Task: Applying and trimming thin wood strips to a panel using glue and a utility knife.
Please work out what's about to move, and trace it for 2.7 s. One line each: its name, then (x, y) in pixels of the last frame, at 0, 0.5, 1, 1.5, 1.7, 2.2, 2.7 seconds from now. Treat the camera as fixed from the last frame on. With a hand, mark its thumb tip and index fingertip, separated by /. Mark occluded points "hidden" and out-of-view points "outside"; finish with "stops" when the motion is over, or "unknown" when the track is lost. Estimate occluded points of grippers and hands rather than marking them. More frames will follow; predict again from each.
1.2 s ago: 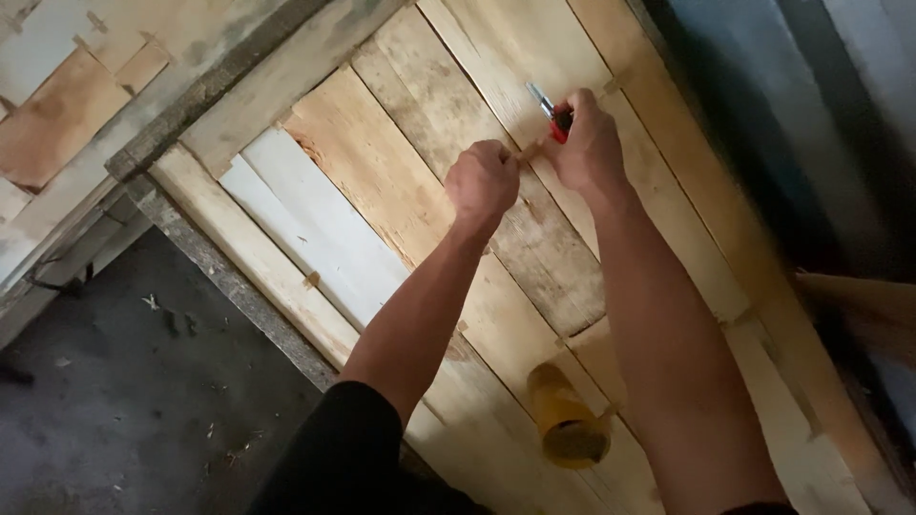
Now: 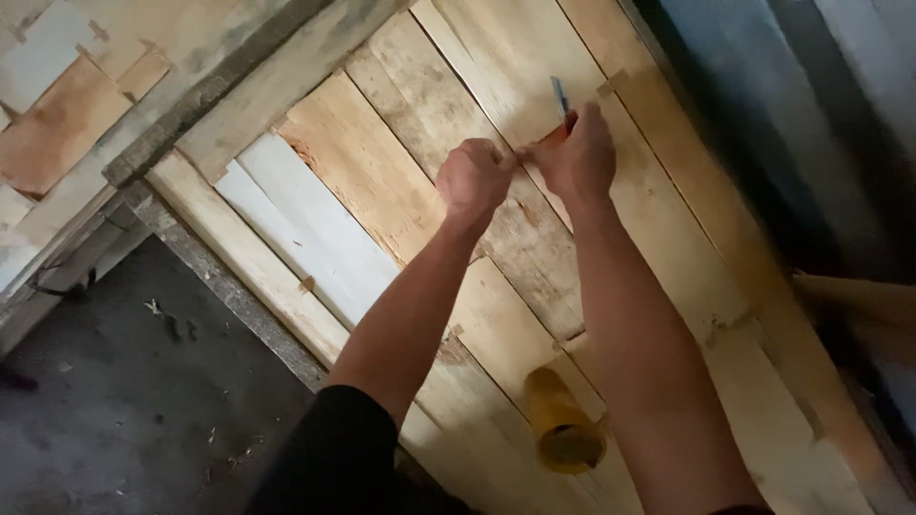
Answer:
red utility knife: (568, 114) (579, 135) (531, 199) (526, 194) stops
left hand: (521, 153)/(501, 168) (509, 163)/(488, 172) (513, 167)/(487, 175) (524, 162)/(479, 179) (506, 164)/(483, 173) (501, 161)/(487, 178) (489, 172)/(484, 177)
right hand: (516, 152)/(573, 117) (550, 130)/(576, 121) (528, 210)/(535, 185) (523, 214)/(535, 191) (521, 213)/(532, 189) (528, 212)/(529, 189) (528, 223)/(530, 192)

